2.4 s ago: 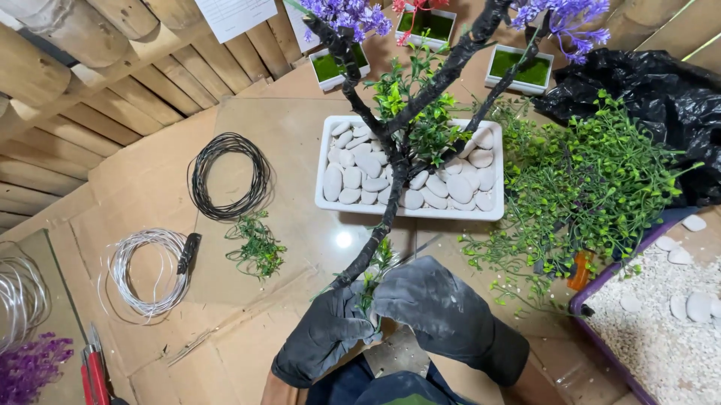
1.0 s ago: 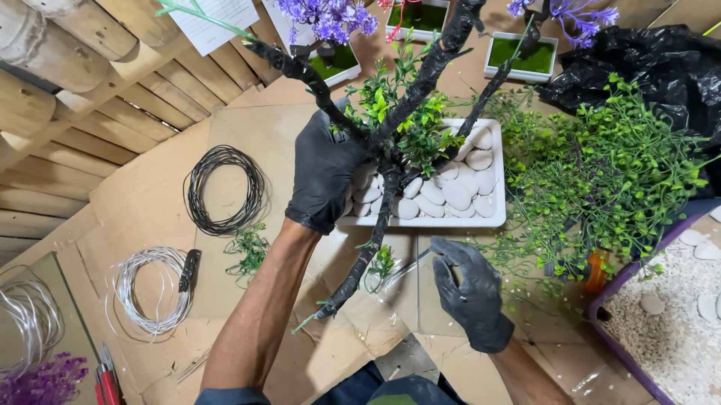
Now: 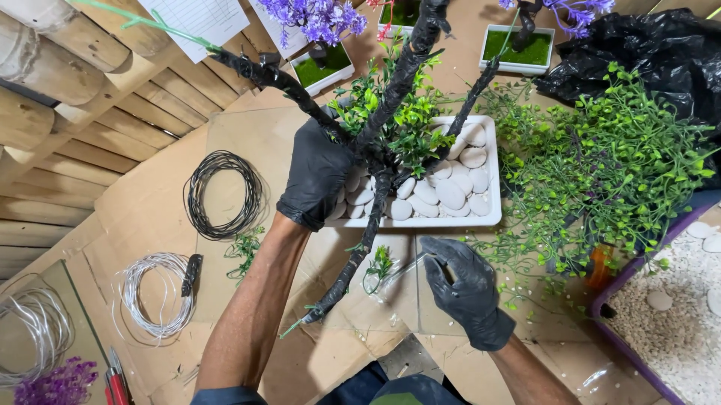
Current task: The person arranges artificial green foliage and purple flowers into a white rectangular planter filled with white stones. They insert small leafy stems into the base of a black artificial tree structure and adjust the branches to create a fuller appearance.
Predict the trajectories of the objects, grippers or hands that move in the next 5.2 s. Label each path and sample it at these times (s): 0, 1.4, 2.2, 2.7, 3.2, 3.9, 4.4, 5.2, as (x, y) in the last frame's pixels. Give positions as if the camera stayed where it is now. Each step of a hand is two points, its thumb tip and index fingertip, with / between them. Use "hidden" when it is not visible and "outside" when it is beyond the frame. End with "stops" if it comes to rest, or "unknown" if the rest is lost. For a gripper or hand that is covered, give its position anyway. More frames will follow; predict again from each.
left hand: (355, 158)/(353, 123) (349, 155)/(355, 143) (359, 152)/(365, 150) (346, 108)/(354, 171) (353, 139)/(342, 159) (372, 145)/(362, 129) (381, 138)/(371, 122) (363, 131)/(353, 126)
right hand: (422, 255)/(428, 245) (410, 201)/(397, 165) (404, 209)/(394, 162) (400, 207)/(397, 163) (400, 208)/(397, 165) (400, 210)/(397, 173) (401, 205)/(396, 173) (402, 214)/(404, 179)

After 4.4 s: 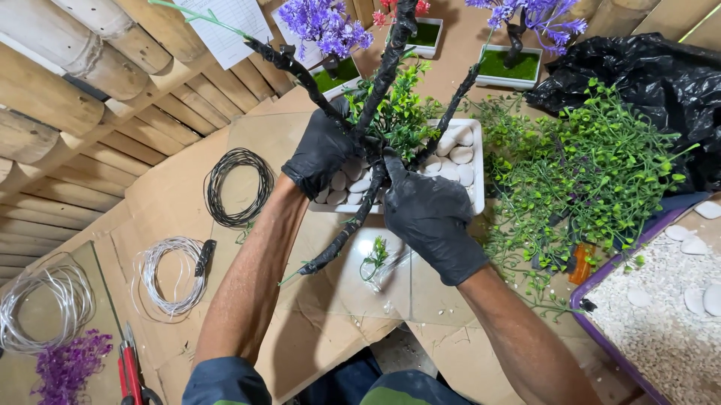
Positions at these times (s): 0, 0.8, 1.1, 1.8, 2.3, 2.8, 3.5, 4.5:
small green leafy sprig: (376, 255) (376, 255) (376, 255) (376, 255) (376, 255) (376, 255) (376, 255) (419, 256)
left hand: (376, 130)/(369, 117) (363, 127)/(355, 123) (366, 127)/(360, 124) (369, 121)/(358, 124) (374, 147)/(369, 135) (327, 155)/(312, 128) (365, 281)/(350, 254) (388, 305)/(375, 275)
right hand: (390, 187)/(386, 157) (391, 194)/(393, 162) (392, 190)/(393, 157) (394, 188)/(391, 156) (395, 188)/(389, 158) (400, 198)/(394, 171) (401, 218)/(397, 202) (378, 300)/(397, 259)

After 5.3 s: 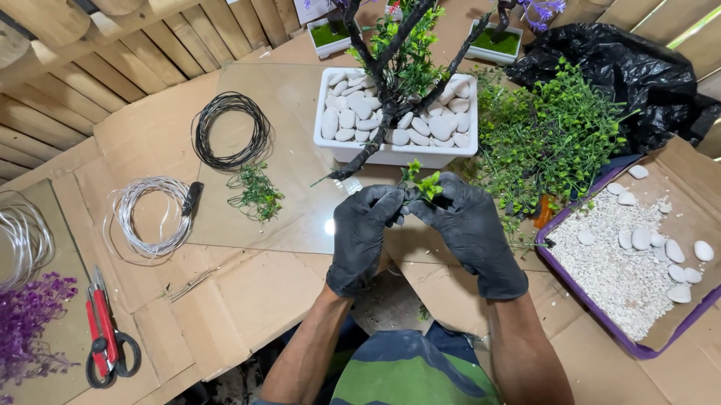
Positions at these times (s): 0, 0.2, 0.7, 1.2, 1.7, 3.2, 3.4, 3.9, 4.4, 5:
small green leafy sprig: (422, 182) (419, 169) (425, 84) (416, 71) stops
left hand: (402, 188)/(407, 196) (400, 178)/(405, 189) (322, 156)/(331, 156) (347, 102)/(355, 88) (365, 93)/(366, 75) (386, 98)/(377, 61) (385, 101)/(377, 66) (388, 98)/(380, 62) (383, 101)/(376, 68) (384, 98)/(384, 71)
right hand: (407, 199)/(416, 188) (410, 189)/(417, 182) (407, 93)/(413, 96) (409, 89)/(404, 91) (408, 84)/(407, 78) (407, 93)/(411, 88) (403, 96)/(409, 90) (405, 90)/(409, 83) (409, 86)/(410, 74) (408, 86)/(410, 75)

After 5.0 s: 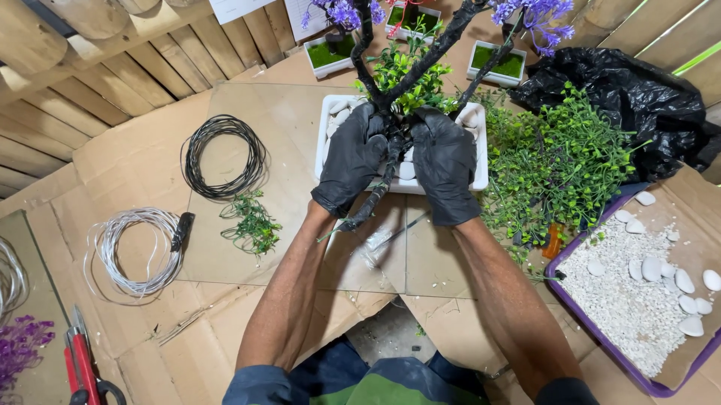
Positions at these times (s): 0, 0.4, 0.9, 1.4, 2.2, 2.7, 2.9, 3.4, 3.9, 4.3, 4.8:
left hand: (393, 134)/(392, 104) (388, 136)/(385, 107) (386, 137)/(385, 113) (380, 127)/(385, 110) (384, 134)/(386, 112) (375, 132)/(380, 113) (375, 138)/(377, 119) (372, 147)/(369, 125) (362, 151)/(357, 126) (352, 151)/(347, 129) (350, 153)/(343, 130)
right hand: (416, 118)/(417, 105) (410, 122)/(414, 110) (404, 127)/(413, 117) (408, 122)/(414, 112) (408, 121)/(415, 113) (450, 154)/(449, 145) (479, 186)/(479, 179) (448, 233)/(454, 227) (447, 229)/(452, 226) (445, 225)/(453, 221) (442, 223)/(451, 219)

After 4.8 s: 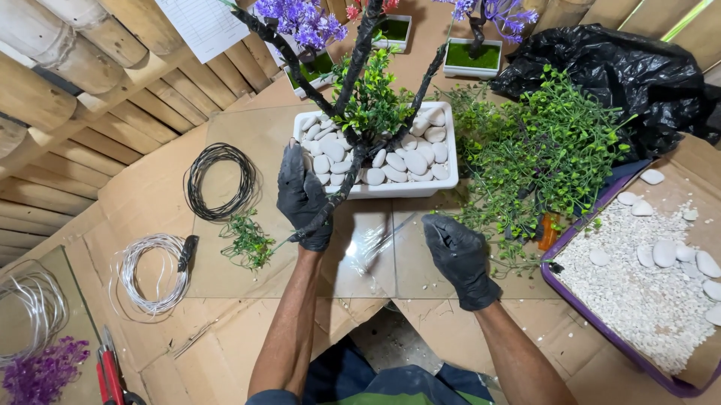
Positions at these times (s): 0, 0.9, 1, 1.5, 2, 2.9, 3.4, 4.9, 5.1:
right hand: (417, 223)/(426, 219) (414, 219)/(422, 217) (413, 218)/(421, 217) (407, 220)/(416, 216) (416, 224)/(421, 215) (406, 219)/(417, 212) (406, 212)/(414, 210) (413, 230)/(415, 215) (418, 229)/(416, 215)

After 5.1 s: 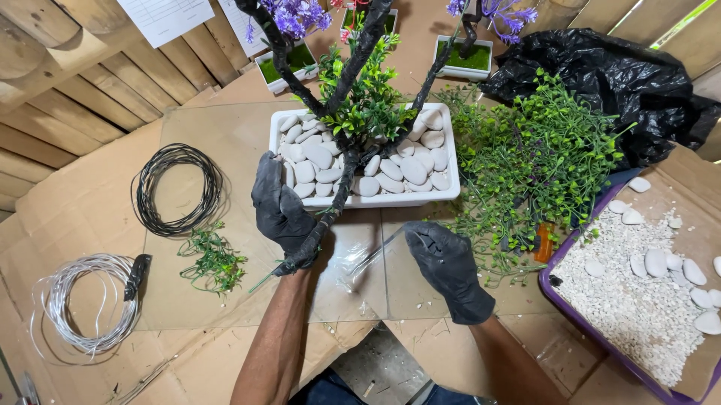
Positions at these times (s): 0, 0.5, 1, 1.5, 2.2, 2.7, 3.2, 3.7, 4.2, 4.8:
green stem with small round leaves: hidden hidden hidden hidden (538, 171) (548, 178) (497, 191) (462, 220) (443, 227) (436, 224)
left hand: (291, 182)/(271, 164) (300, 185)/(270, 167) (299, 184)/(269, 165) (299, 182)/(274, 163) (299, 194)/(272, 165) (274, 195)/(270, 168) (272, 197)/(267, 169) (277, 199)/(270, 163) (291, 203)/(266, 174) (274, 199)/(269, 165)
right hand: (409, 243)/(408, 229) (397, 238)/(407, 229) (399, 238)/(407, 231) (426, 226)/(427, 222) (507, 182)/(511, 176) (532, 160)/(537, 157) (491, 173)/(495, 165) (462, 193)/(473, 184) (439, 209)/(451, 177) (434, 222)/(425, 174)

